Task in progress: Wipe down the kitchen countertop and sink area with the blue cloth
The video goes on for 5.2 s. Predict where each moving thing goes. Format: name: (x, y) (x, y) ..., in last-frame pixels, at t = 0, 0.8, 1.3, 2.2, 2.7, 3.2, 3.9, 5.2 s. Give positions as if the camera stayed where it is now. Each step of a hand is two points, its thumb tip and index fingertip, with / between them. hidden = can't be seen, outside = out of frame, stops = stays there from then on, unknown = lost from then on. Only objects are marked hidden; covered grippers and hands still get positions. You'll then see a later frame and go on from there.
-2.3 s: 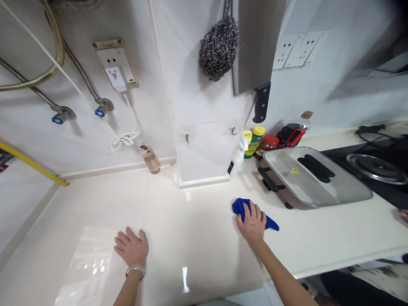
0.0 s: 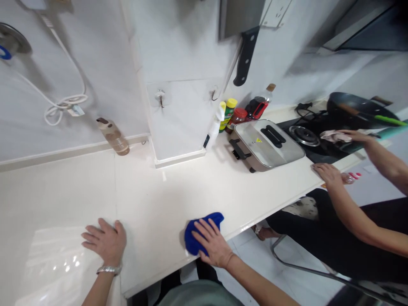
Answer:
blue cloth: (201, 233) (249, 192) (202, 171) (193, 190) (157, 191) (138, 168) (138, 192) (187, 213)
left hand: (116, 224)/(99, 220) (130, 214)/(118, 209) (131, 215)/(118, 208) (130, 216)/(118, 209) (130, 218)/(118, 209) (130, 219)/(116, 209) (126, 222)/(117, 210) (179, 216)/(173, 209)
right hand: (201, 252)/(191, 233) (236, 188)/(244, 180) (190, 174)/(195, 165) (187, 200)/(183, 189) (155, 205)/(147, 191) (129, 178)/(130, 166) (133, 208)/(126, 194) (195, 202)/(190, 200)

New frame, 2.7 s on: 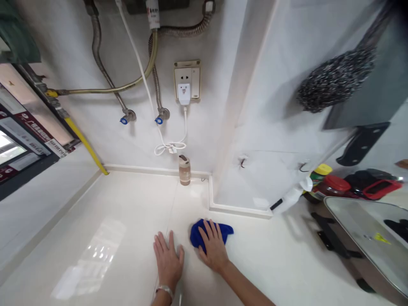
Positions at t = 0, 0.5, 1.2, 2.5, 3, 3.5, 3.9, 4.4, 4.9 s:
blue cloth: (208, 233) (195, 199) (191, 225) (238, 284) (229, 285) (208, 275) (202, 264) (213, 269) (224, 224)
left hand: (178, 247)/(172, 232) (177, 248)/(171, 231) (173, 249)/(171, 232) (227, 281)/(221, 265) (213, 268)/(206, 248) (190, 255)/(190, 244) (203, 246)/(203, 237) (224, 271)/(230, 257) (237, 227)/(241, 223)
right hand: (202, 247)/(199, 228) (186, 205)/(189, 194) (182, 238)/(181, 221) (252, 275)/(245, 267) (263, 276)/(249, 267) (265, 303)/(255, 301) outside outside outside

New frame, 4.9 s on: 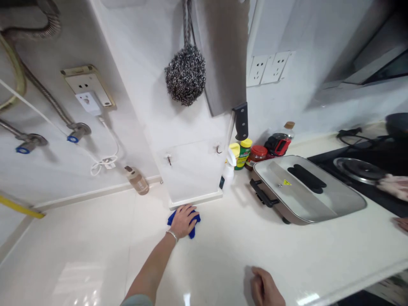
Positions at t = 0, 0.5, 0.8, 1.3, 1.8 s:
blue cloth: (184, 222) (157, 253) outside outside (236, 270)
left hand: (195, 220)/(199, 214) (168, 250)/(171, 239) (116, 305)/(116, 288) outside (256, 277)/(254, 258)
right hand: (255, 280)/(255, 272) (261, 285)/(259, 274) (262, 289)/(258, 275) (281, 286)/(275, 273) (276, 283)/(271, 272)

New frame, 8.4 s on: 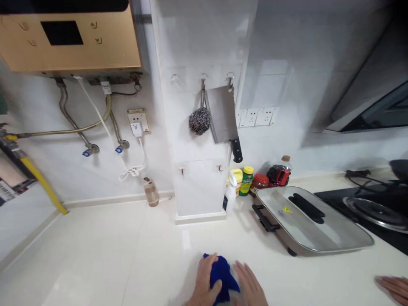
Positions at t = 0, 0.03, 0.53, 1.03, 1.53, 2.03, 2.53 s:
blue cloth: (221, 276) (220, 277) (210, 271) (217, 240) (222, 217) (211, 217) (184, 223)
left hand: (220, 282)/(215, 257) (215, 278)/(211, 256) (177, 249)/(174, 236) (181, 235)/(173, 221) stops
right hand: (238, 297)/(233, 268) (235, 299)/(227, 268) (217, 296)/(201, 269) unknown

